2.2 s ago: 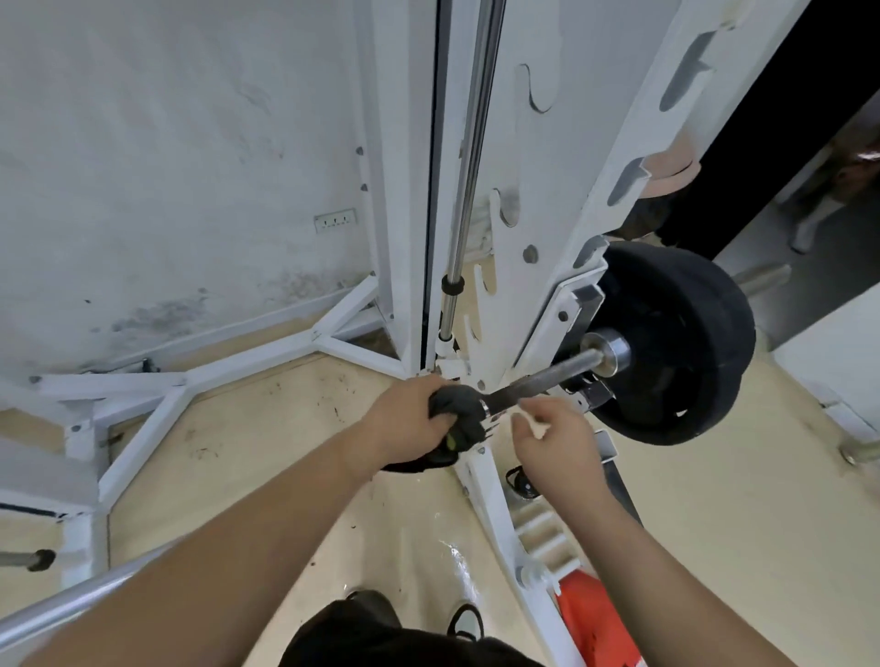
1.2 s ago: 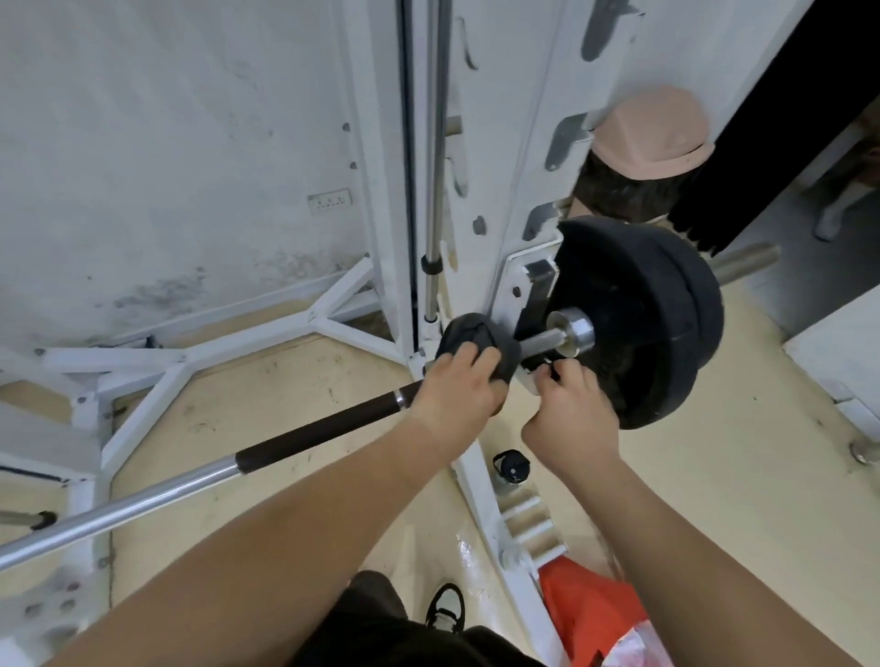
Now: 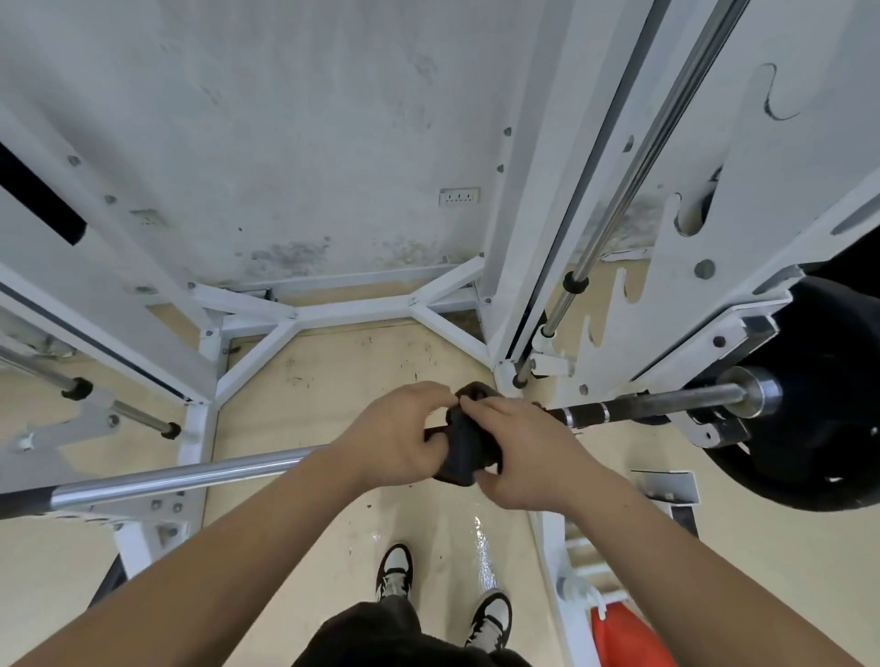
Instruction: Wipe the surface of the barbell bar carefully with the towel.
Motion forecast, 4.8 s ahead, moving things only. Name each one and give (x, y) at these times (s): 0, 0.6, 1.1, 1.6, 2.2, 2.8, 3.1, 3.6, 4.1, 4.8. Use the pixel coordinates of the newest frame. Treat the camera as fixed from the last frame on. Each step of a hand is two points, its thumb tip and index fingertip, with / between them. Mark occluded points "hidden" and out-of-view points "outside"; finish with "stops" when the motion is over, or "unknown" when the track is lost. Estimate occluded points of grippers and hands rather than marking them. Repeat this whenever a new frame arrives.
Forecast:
gray and green towel: (466, 437) (498, 423) (483, 432) (513, 434) (636, 396) (585, 460) (499, 443) (545, 437) (648, 425) (307, 533)
left hand: (436, 437)/(455, 409) (456, 432)/(445, 432) (399, 429)/(413, 413) (404, 423)/(426, 402) (494, 422)/(513, 404) (471, 470)/(493, 451) (385, 448)/(411, 433) (397, 452)/(424, 437) (463, 473)/(483, 447) (268, 538)/(275, 513)
right hand: (476, 469)/(463, 401) (489, 418)/(505, 413) (466, 414)/(474, 410) (511, 404)/(517, 401) (653, 406)/(660, 408) (623, 420)/(620, 435) (521, 419)/(541, 443) (555, 399)/(572, 418) (677, 386)/(700, 401) (260, 514)/(271, 499)

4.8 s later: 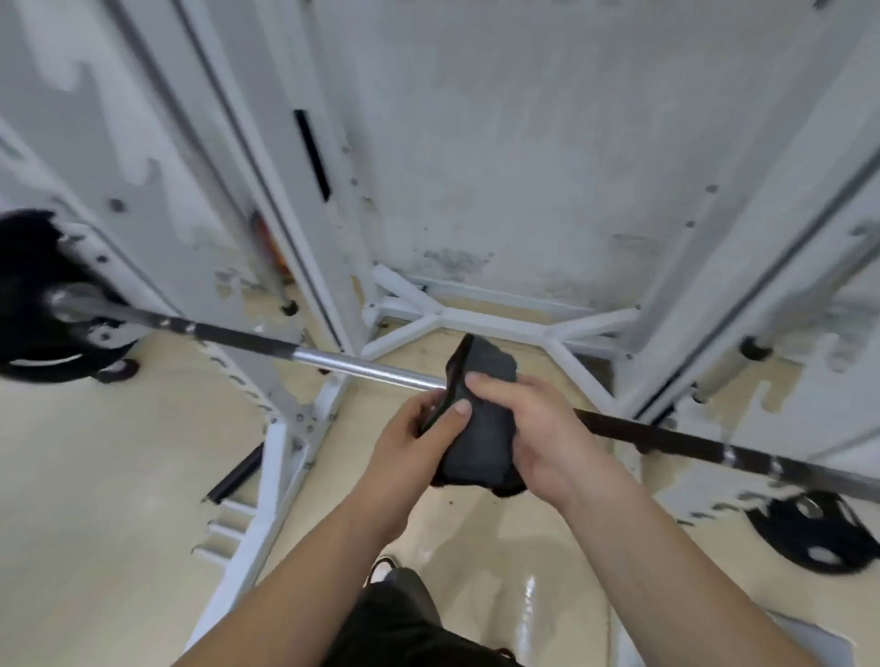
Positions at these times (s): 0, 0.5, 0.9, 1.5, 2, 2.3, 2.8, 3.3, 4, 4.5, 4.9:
gray and green towel: (480, 419) (241, 364) (233, 329) (221, 334) (230, 341) (243, 341) (254, 339) (241, 336) (155, 397) (234, 349) (197, 331)
left hand: (458, 405)/(455, 401) (217, 342)/(203, 363) (208, 342)/(212, 335) (198, 334)/(198, 323) (199, 336)/(200, 323) (179, 326)/(171, 321) (174, 331)/(172, 322) (175, 330)/(173, 319) (163, 358)/(179, 373) (232, 334)/(238, 340) (180, 321)/(187, 334)
right hand: (458, 385)/(459, 387) (241, 324)/(247, 322) (227, 338)/(258, 307) (218, 327)/(220, 321) (227, 325)/(237, 328) (232, 321)/(242, 329) (251, 322)/(268, 328) (251, 320)/(259, 327) (131, 351)/(138, 360) (241, 295)/(248, 319) (256, 292)/(264, 316)

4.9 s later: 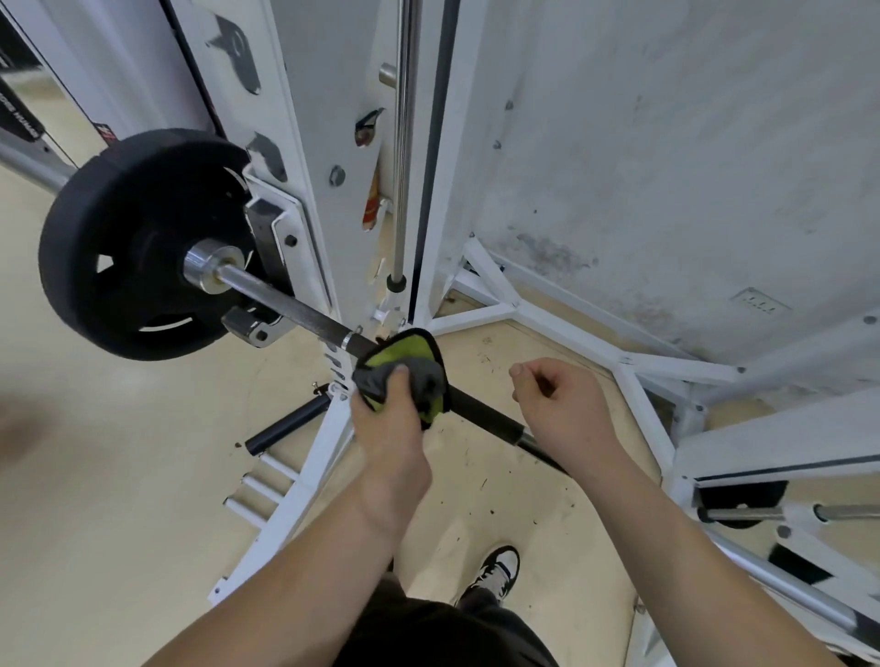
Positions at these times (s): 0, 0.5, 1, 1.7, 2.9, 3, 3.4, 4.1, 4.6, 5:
gray and green towel: (407, 375) (348, 336) (373, 337) (249, 284) (275, 355) (296, 323) (224, 287) (294, 362) (289, 348) (288, 336)
left hand: (399, 364)/(382, 367) (364, 325)/(342, 306) (360, 362)/(370, 335) (242, 278)/(227, 251) (271, 313)/(263, 294) (299, 317)/(284, 299) (225, 262)/(215, 277) (283, 349)/(287, 347) (289, 335)/(298, 328) (273, 307)/(285, 307)
right hand: (523, 367)/(522, 399) (460, 353)/(457, 379) (428, 343)/(418, 354) (326, 332)/(340, 336) (360, 340)/(360, 351) (371, 347)/(369, 361) (355, 342)/(365, 351) (362, 340)/(361, 351) (361, 340)/(362, 353) (362, 341)/(352, 352)

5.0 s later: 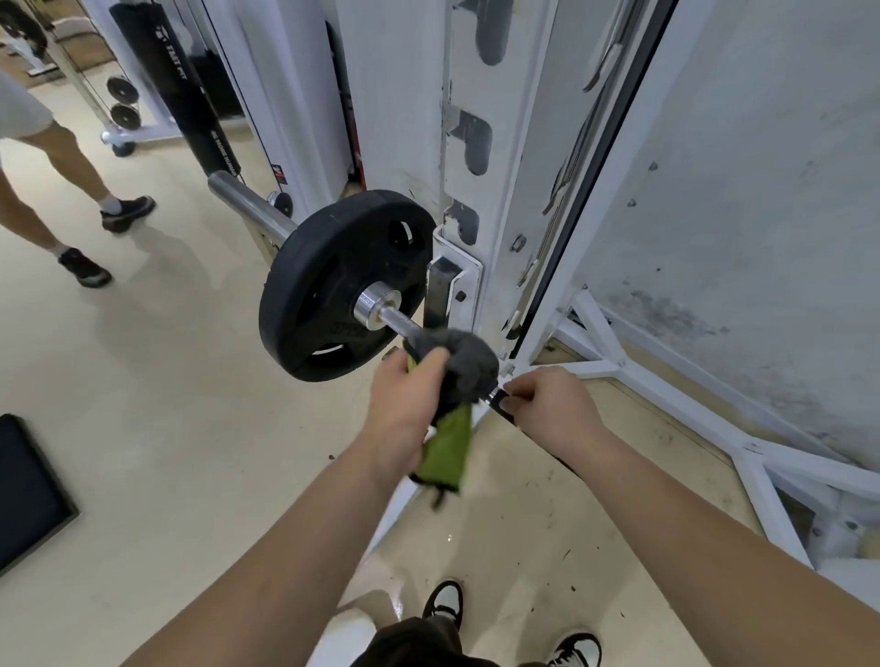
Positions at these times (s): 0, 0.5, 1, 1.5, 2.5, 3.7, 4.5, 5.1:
gray and green towel: (454, 389) (545, 424) (597, 466) (547, 429) (668, 520) (581, 445) (404, 344) (444, 351)
left hand: (445, 360)/(455, 361) (562, 431)/(543, 424) (602, 468)/(605, 450) (552, 428)/(552, 413) (636, 512)/(661, 486) (585, 505)/(601, 479) (394, 333)/(391, 319) (422, 374)/(425, 356)
right hand: (511, 400)/(501, 410) (607, 439)/(580, 414) (666, 465)/(643, 445) (643, 475)/(626, 454) (719, 496)/(694, 471) (648, 424)/(648, 468) (493, 391)/(493, 404) (520, 389)/(517, 404)

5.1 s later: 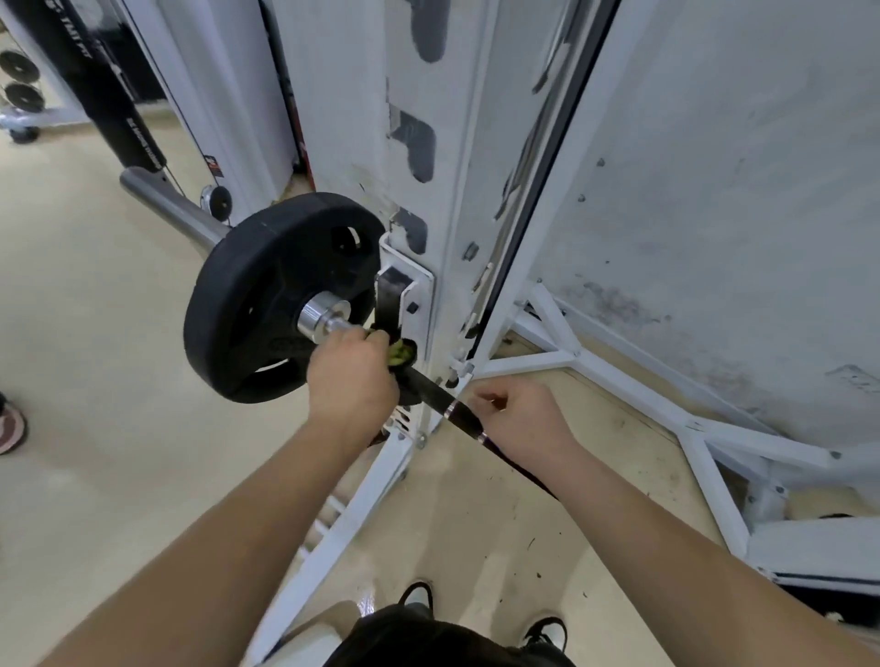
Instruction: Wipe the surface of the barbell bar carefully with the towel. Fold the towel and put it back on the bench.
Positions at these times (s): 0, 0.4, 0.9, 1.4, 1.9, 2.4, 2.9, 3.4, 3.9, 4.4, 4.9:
gray and green towel: (399, 366) (398, 439) (437, 443) (513, 368) (661, 658) outside outside outside outside outside outside
left hand: (375, 392)/(378, 373) (390, 425)/(389, 411) (430, 425)/(421, 407) (512, 386)/(500, 386) (671, 603)/(682, 596) outside outside outside outside outside outside
right hand: (479, 403)/(476, 422) (514, 420)/(505, 433) (547, 439)/(535, 446) (620, 460)/(611, 437) (776, 601)/(753, 582) outside outside outside outside outside outside

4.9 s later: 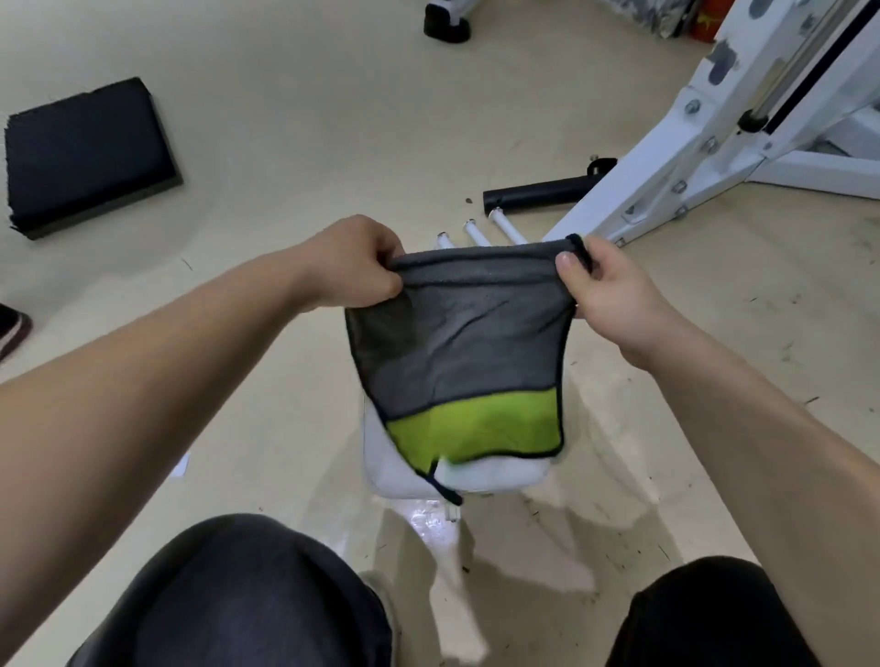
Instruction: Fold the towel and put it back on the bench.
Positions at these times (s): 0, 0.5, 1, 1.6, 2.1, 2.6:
gray and green towel: (465, 351) (476, 401) (473, 405) (445, 406) (476, 407) (481, 402)
left hand: (386, 283)/(395, 288) (417, 406)/(408, 400) (411, 385)/(395, 375) (413, 348)/(409, 334) (452, 434)/(451, 426) (467, 426)/(472, 429)
right hand: (558, 252)/(552, 270) (567, 408)/(545, 398) (535, 364)/(547, 363) (517, 364)/(520, 352) (498, 398)/(517, 382) (497, 417)/(521, 430)

